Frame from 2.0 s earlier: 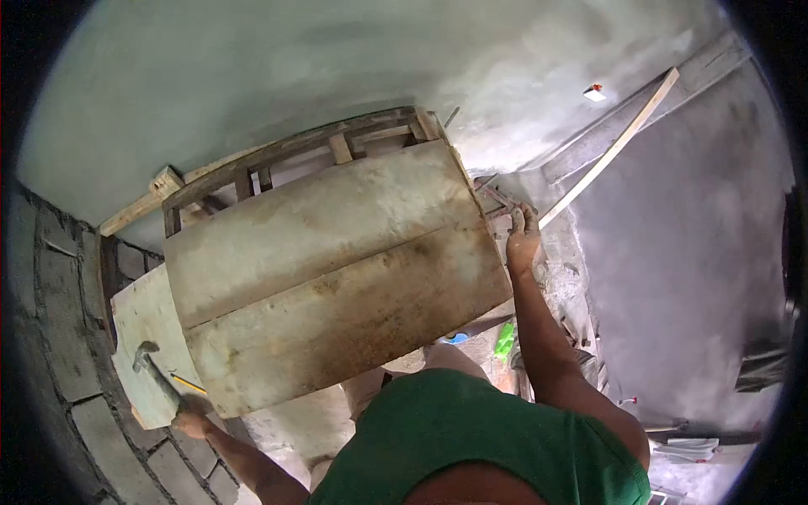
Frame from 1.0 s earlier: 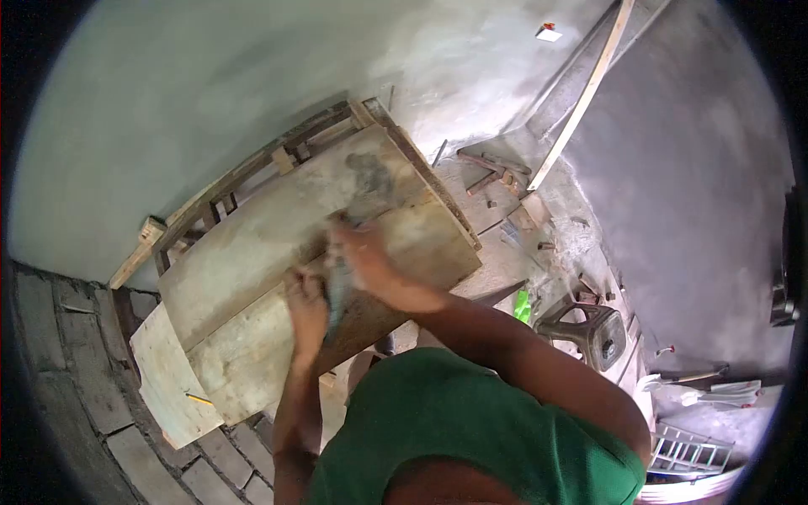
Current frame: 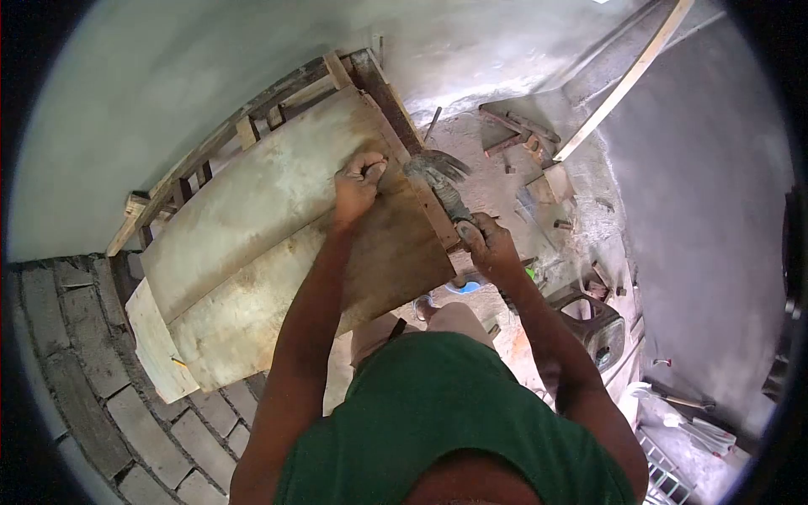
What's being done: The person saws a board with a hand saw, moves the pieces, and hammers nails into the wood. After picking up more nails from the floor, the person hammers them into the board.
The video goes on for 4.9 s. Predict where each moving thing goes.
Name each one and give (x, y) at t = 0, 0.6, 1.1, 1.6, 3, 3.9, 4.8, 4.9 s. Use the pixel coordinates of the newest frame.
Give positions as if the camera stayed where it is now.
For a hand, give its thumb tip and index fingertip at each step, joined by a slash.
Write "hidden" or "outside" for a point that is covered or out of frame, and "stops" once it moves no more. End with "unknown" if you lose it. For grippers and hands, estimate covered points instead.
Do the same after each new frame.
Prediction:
claw hammer with wrapped handle: (460, 212) (427, 189) (426, 175) (421, 220) (429, 182) (429, 190) (458, 215) (493, 247)
left hand: (380, 161)/(380, 157) (381, 166)/(377, 151) (383, 168)/(378, 149) (161, 301)/(161, 315) (330, 163)/(308, 142) unknown
right hand: (462, 224)/(467, 216) (444, 203)/(441, 171) (453, 202)/(448, 175) (434, 239)/(431, 220) (450, 200)/(442, 169) (444, 208)/(440, 179) (466, 253)/(469, 222) (498, 282)/(505, 256)

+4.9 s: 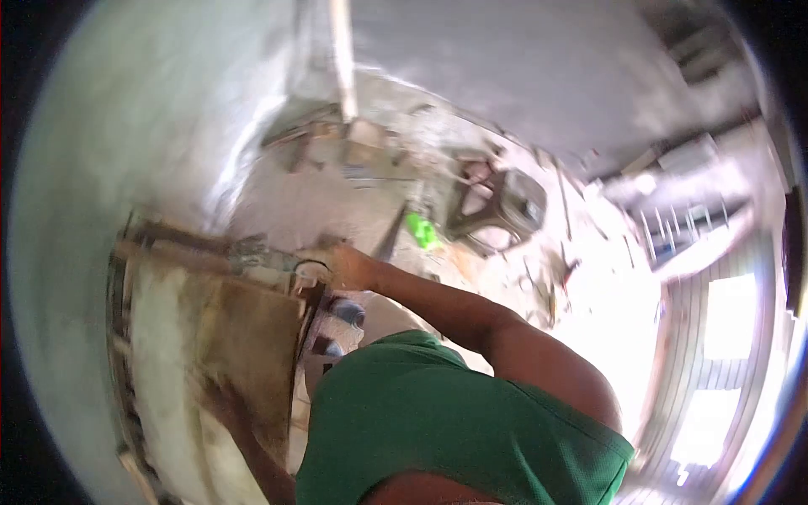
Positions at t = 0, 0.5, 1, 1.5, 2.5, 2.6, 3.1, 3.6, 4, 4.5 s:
claw hammer with wrapped handle: (285, 263) (469, 359) (487, 433) (491, 448) (575, 428) (573, 427) (560, 436) stops
left hand: (218, 369)/(199, 365) (233, 396)/(210, 390) (438, 305)/(428, 284) (538, 340)/(535, 328) (578, 348)/(576, 341) (570, 356)/(567, 349) (540, 376)/(539, 372) (538, 375)/(536, 372) stops
right hand: (316, 280)/(304, 257) (468, 368)/(471, 363) (482, 442)/(482, 444) (487, 451)/(483, 457) (576, 426)/(573, 430) (574, 425)/(572, 429) (563, 433)/(561, 436) stops

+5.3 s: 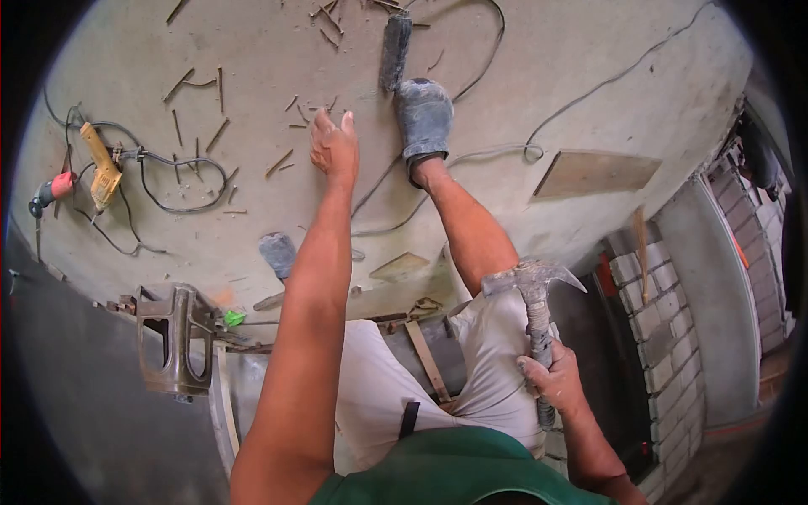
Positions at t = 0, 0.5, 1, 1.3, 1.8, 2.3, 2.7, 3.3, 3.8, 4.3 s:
claw hammer with wrapped handle: (539, 336) (540, 335) (538, 335) (532, 337) (520, 345) (519, 345) outside outside outside (298, 486)
handful of small nails: (333, 119) (337, 133) (324, 146) (307, 141) (306, 139) (323, 182) (394, 466) outside outside (315, 490)
left hand: (345, 111)/(326, 112) (347, 122)/(335, 128) (334, 139)/(328, 141) (312, 136)/(304, 137) (310, 138)/(303, 139) (323, 179)/(318, 181) (398, 486)/(396, 481) outside outside (312, 490)/(309, 488)
right hand: (521, 358)/(529, 355) (520, 358)/(529, 355) (518, 359)/(525, 354) (512, 360)/(519, 359) (500, 363)/(508, 364) (501, 363)/(510, 363) outside outside outside (304, 488)/(300, 485)

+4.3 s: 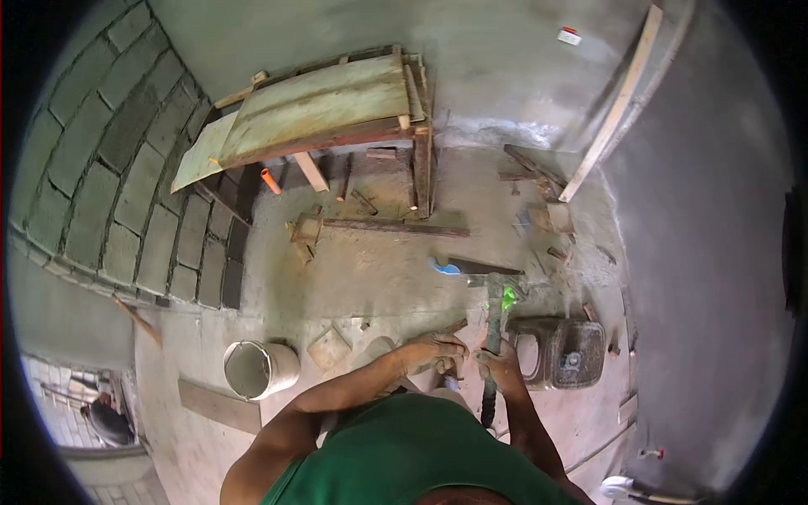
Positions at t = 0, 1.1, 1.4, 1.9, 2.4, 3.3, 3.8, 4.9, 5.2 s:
claw hammer with wrapped handle: (494, 336) (345, 126) (370, 94) (359, 89) (351, 93) (356, 91) (349, 80) (250, 97) (244, 105)
handful of small nails: (453, 352) (334, 150) (314, 133) (276, 111) (254, 112) hidden hidden hidden hidden
left hand: (459, 350)/(464, 352) (342, 152)/(342, 148) (323, 131)/(321, 130) (283, 110)/(281, 106) (259, 109)/(260, 107) (266, 119)/(265, 118) (259, 98)/(257, 98) (231, 116)/(233, 118) (232, 116)/(233, 119)
right hand: (476, 351)/(483, 346) (339, 129)/(350, 131) (364, 100)/(374, 104) (354, 93)/(357, 95) (345, 95)/(347, 99) (348, 94)/(350, 99) (344, 85)/(347, 87) (249, 97)/(258, 99) (244, 104)/(254, 102)

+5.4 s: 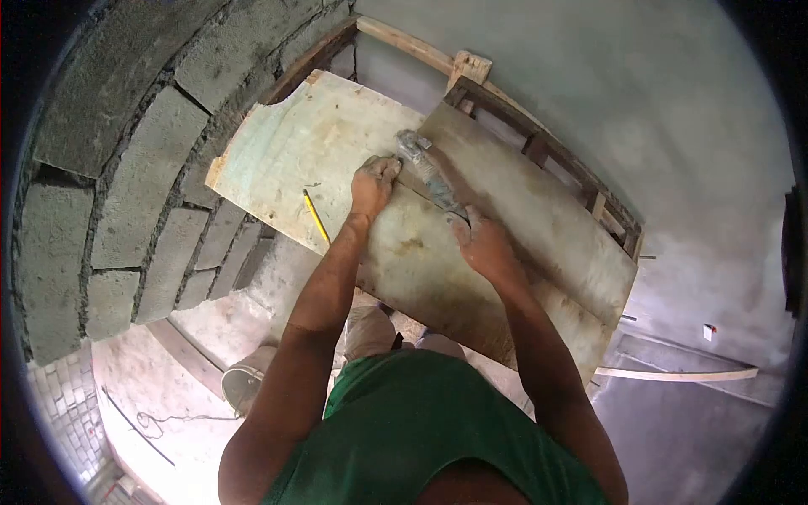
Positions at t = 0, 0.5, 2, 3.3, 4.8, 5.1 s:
claw hammer with wrapped handle: (446, 199) (463, 192) (473, 222) (530, 221) (480, 114) (487, 113)
small metal nail: hidden hidden hidden (504, 232) (446, 104) (447, 104)
left hand: (398, 162)/(395, 159) (380, 158)/(385, 156) (354, 168)/(363, 163) (500, 225)/(500, 225) (445, 99)/(444, 102) (447, 101)/(445, 104)
right hand: (451, 218)/(467, 207) (455, 216)/(470, 205) (466, 236)/(475, 237) (502, 234)/(511, 228) (485, 134)/(494, 109) (488, 136)/(495, 109)

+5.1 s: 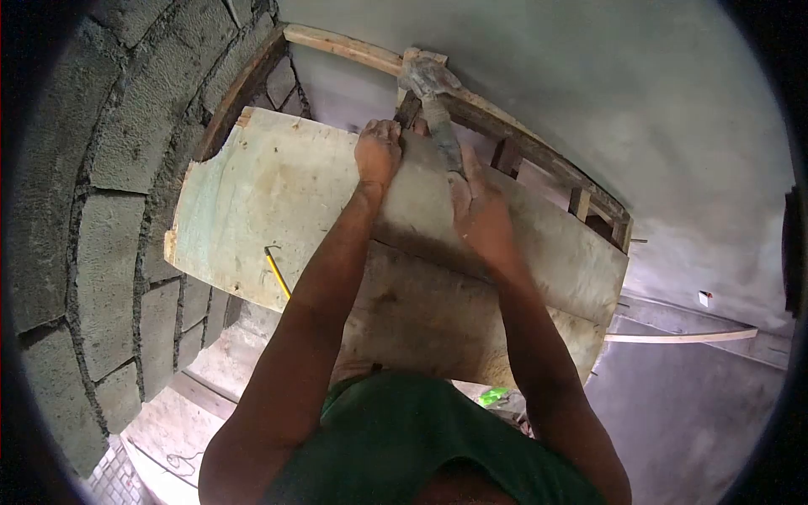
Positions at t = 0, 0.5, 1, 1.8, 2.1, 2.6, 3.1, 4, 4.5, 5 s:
claw hammer with wrapped handle: (448, 149) (456, 154) (437, 173) (460, 173) (485, 209) (576, 292) (575, 309) (582, 254) (566, 236) (607, 238)
small metal nail: hidden hidden hidden hidden hidden (544, 297) (551, 324) (507, 179) stops
left hand: (398, 125)/(396, 129) (365, 124)/(366, 118) (365, 120)/(368, 114) (365, 122)/(365, 117) (363, 119)/(363, 113) (551, 292)/(556, 286) (558, 337)/(562, 330) (514, 179)/(508, 175) (513, 180)/(506, 177) (486, 166)/(489, 164)
right hand: (452, 180)/(458, 142) (460, 168)/(471, 130) (451, 179)/(461, 147) (456, 187)/(472, 154) (475, 225)/(484, 208) (553, 301)/(555, 292) (557, 325)/(563, 317) (586, 272)/(594, 244) (567, 252)/(578, 224) (589, 263)/(604, 232)

